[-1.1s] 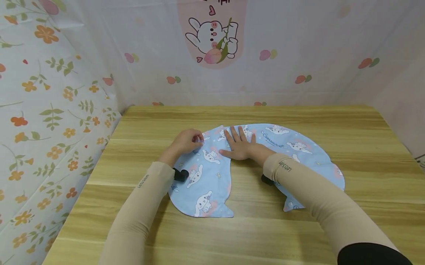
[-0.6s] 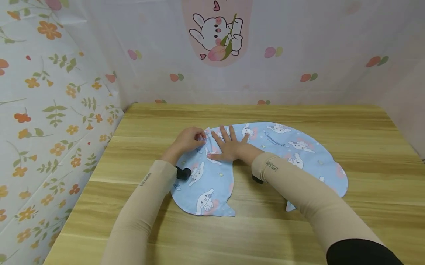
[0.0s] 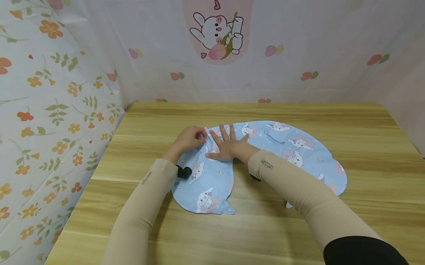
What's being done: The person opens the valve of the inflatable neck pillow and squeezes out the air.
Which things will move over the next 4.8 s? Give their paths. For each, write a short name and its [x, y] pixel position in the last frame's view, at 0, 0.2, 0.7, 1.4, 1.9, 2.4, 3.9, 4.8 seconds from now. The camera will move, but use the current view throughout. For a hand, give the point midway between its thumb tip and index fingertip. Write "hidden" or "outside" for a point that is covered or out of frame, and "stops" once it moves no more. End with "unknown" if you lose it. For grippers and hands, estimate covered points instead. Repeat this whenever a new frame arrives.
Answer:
light blue U-shaped inflatable neck pillow: [256, 133] [257, 134] [257, 134] [257, 135] [255, 135] [255, 136] [261, 125] [260, 116]
left hand: [208, 140] [206, 140] [207, 140] [205, 140] [220, 160] [223, 164] [219, 145] [220, 138]
right hand: [212, 142] [213, 141] [211, 145] [212, 156] [275, 144] [288, 153] [304, 153] [302, 139]

